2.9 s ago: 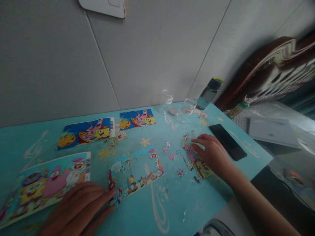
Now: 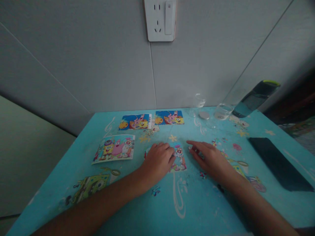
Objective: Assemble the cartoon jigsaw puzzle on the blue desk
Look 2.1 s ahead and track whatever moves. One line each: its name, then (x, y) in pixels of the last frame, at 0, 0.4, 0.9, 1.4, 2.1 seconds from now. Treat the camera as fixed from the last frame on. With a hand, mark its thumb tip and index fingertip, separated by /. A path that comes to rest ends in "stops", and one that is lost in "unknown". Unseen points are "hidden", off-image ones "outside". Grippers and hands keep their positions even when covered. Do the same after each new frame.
small jigsaw piece: (190, 147) (190, 147) (183, 153) (180, 156) (179, 156)
right hand: (193, 151)/(186, 143) (193, 151)/(185, 145) (189, 158)/(182, 155) (186, 161)/(180, 159) (185, 161)/(180, 159)

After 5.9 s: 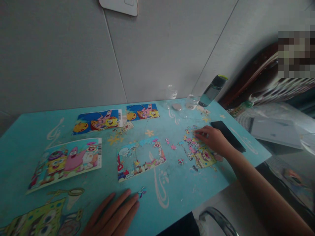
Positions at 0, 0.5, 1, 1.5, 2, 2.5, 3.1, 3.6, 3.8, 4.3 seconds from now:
small jigsaw piece: (195, 134) (196, 133) (184, 146) (140, 180) (140, 184) (134, 157) (130, 154) (126, 162) (125, 163) (124, 159)
left hand: (123, 230)/(138, 207) (117, 220)/(137, 204) (118, 224)/(138, 201) (123, 223)/(136, 202) (125, 222)/(135, 202) (126, 224)/(136, 203) (107, 159)/(109, 162) (110, 176)/(118, 169) (112, 177)/(119, 170) (109, 171)/(117, 165)
right hand: (196, 135)/(194, 133) (197, 133)/(196, 135) (188, 150)/(183, 147) (145, 183)/(144, 185) (143, 185)/(144, 186) (138, 157)/(135, 160) (132, 155)/(129, 155) (130, 163)/(126, 164) (129, 164)/(126, 166) (132, 161)/(122, 159)

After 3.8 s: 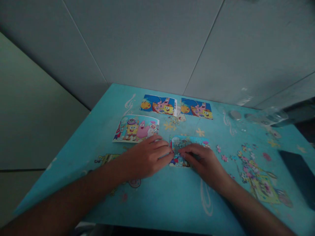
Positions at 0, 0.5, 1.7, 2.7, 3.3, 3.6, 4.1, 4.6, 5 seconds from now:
small jigsaw piece: hidden hidden (236, 165) (197, 160) (176, 149) (177, 149) (174, 153) (178, 147) (176, 155)
right hand: (182, 155)/(179, 155) (187, 153)/(178, 148) (240, 171)/(234, 165) (201, 162)/(196, 162) (180, 152)/(174, 152) (181, 151)/(175, 151) (179, 154)/(174, 156) (183, 150)/(178, 149) (179, 159)/(177, 157)

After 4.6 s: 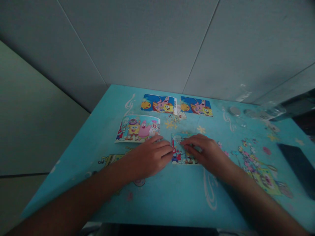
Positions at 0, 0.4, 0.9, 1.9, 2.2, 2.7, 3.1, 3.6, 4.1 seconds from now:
small jigsaw piece: (180, 145) (178, 152) (178, 153) (178, 155) hidden hidden hidden hidden hidden
left hand: (171, 159)/(174, 156) (171, 158)/(174, 155) (171, 159)/(174, 156) (171, 160)/(175, 156) (170, 161)/(179, 157) (167, 163)/(180, 162) (168, 164)/(179, 163) (162, 162)/(176, 164) (165, 164)/(176, 163)
right hand: (185, 148)/(180, 147) (181, 157)/(179, 155) (181, 156)/(178, 153) (182, 160)/(177, 158) (200, 148)/(192, 144) (263, 132)/(259, 128) (250, 137)/(244, 134) (269, 144)/(263, 139) (239, 154)/(235, 154)

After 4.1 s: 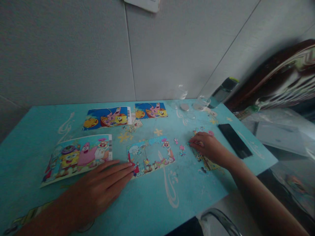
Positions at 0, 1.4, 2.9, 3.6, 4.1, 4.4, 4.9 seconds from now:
small jigsaw piece: (190, 143) (136, 160) (137, 159) (136, 159) (136, 159) (136, 159) (137, 157)
left hand: (119, 185)/(134, 178) (128, 182)/(135, 176) stops
right hand: (192, 144)/(190, 145) (140, 162)/(133, 160) (140, 161)/(137, 158) (139, 160)/(137, 158) (140, 160)/(137, 161) (139, 161)/(136, 160) (140, 159)/(137, 158)

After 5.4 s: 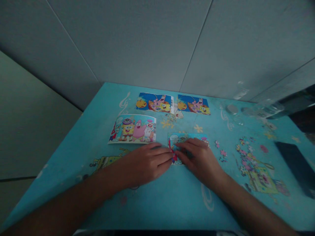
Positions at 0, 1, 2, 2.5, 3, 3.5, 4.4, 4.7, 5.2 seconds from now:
small jigsaw piece: (175, 148) (174, 148) hidden hidden hidden hidden (177, 139) stops
left hand: (167, 166)/(173, 162) (167, 166)/(175, 162) (159, 163)/(174, 163) (157, 164)/(171, 163) (155, 164)/(170, 163) (154, 163)/(169, 162) (166, 163)/(177, 161) (168, 163)/(174, 163) (167, 166)/(175, 164)
right hand: (177, 152)/(175, 148) (176, 153)/(174, 148) (177, 147)/(177, 148) (175, 145)/(176, 147) (176, 144)/(177, 144) (178, 139)/(178, 139) (180, 141)/(179, 142) stops

